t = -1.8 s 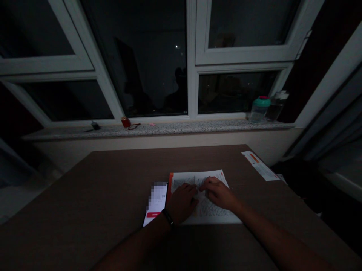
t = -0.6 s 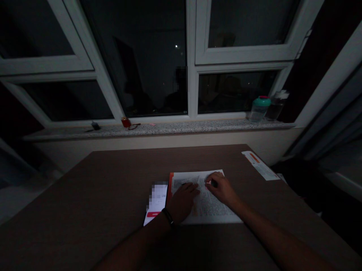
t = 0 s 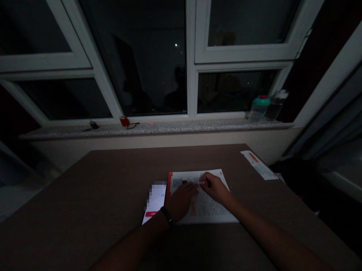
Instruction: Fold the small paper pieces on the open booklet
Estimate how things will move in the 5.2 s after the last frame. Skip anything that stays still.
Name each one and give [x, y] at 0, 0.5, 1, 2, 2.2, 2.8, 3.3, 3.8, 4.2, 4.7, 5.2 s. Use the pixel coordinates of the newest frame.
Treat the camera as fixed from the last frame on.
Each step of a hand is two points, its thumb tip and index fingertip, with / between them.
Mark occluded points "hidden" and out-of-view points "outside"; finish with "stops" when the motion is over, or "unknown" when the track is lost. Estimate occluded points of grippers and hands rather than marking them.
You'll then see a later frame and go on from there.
left hand: [186, 197]/[199, 192] [187, 197]/[201, 190] [186, 198]/[200, 191] [195, 201]/[199, 187] stops
right hand: [202, 184]/[203, 184] [200, 196]/[203, 195] [202, 188]/[204, 188] [203, 187]/[204, 186] [203, 192]/[204, 190] [204, 186]/[206, 185] [200, 191]/[202, 191] [206, 185]/[205, 187] [207, 181]/[208, 184] [202, 192]/[202, 197] [207, 181]/[206, 185]

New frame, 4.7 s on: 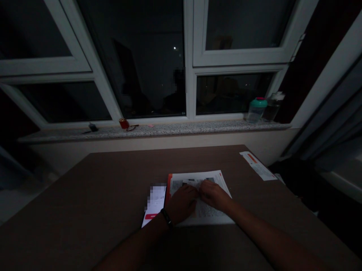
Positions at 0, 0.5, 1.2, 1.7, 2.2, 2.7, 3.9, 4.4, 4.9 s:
small folded printed paper piece: [197, 189] [197, 188] [199, 189] [199, 190] [199, 191] [186, 183] [200, 186] stops
left hand: [194, 202]/[199, 199] [195, 203]/[199, 200] [195, 204]/[201, 196] [195, 204]/[201, 196] [195, 204]/[202, 196] [191, 198]/[201, 195] [197, 204]/[201, 194] [199, 206]/[204, 199] [197, 204]/[204, 193]
right hand: [202, 194]/[202, 198] [207, 183]/[206, 186] [204, 190]/[205, 191] [205, 196]/[204, 198] [204, 201]/[204, 200] [211, 184]/[209, 182] [203, 187]/[200, 181] [202, 189]/[198, 187] [202, 193]/[194, 188]

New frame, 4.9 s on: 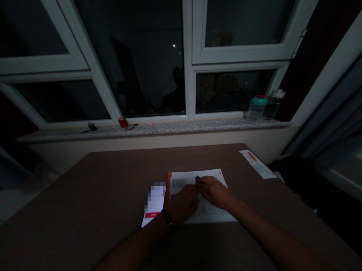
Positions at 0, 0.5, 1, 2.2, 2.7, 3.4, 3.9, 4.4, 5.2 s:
left hand: [197, 202]/[203, 192] [197, 203]/[203, 193] [195, 204]/[202, 191] [194, 203]/[201, 195] [193, 200]/[199, 189] [194, 197]/[198, 188] [195, 196]/[197, 187] [193, 193]/[197, 188] [193, 196]/[197, 187]

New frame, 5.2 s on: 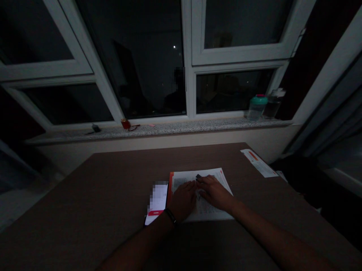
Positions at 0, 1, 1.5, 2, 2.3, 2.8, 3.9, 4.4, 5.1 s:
left hand: [195, 195]/[199, 185] [197, 198]/[200, 185] [197, 200]/[200, 185] [197, 196]/[200, 185] [198, 201]/[201, 189] stops
right hand: [201, 193]/[194, 185] [201, 193]/[194, 185] [200, 196]/[195, 185] [200, 196]/[194, 185] [201, 196]/[195, 187] [201, 193]/[196, 185] [202, 190]/[199, 182] [207, 183]/[204, 178] [203, 191]/[204, 191]

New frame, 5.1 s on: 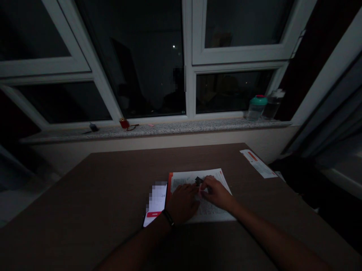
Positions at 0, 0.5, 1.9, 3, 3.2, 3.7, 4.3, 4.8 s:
small folded printed paper piece: [199, 183] [199, 184] [198, 183] [198, 192] stops
right hand: [203, 192]/[204, 192] [205, 182]/[207, 184] [208, 179]/[211, 182] [202, 193]/[196, 185] [202, 195]/[195, 187] [202, 198]/[195, 189] [202, 192]/[195, 188] [203, 191]/[197, 187]

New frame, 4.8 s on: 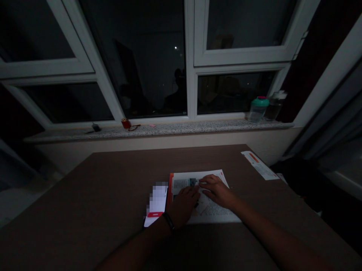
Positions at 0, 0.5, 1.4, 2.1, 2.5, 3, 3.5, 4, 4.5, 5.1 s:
left hand: [194, 201]/[201, 197] [193, 201]/[203, 195] [197, 209]/[204, 198] [201, 209]/[204, 198] [195, 207]/[202, 200] [195, 207]/[201, 201] [197, 204]/[202, 191] [196, 204]/[202, 194] [199, 205]/[202, 191] [197, 200]/[200, 189]
right hand: [204, 192]/[198, 187] [212, 182]/[209, 178] [206, 186]/[208, 187] [203, 193]/[206, 193] [204, 188]/[207, 191] [208, 181]/[209, 184] [204, 188]/[208, 189] [201, 204]/[206, 203] [207, 186]/[206, 185] [205, 192]/[202, 187]

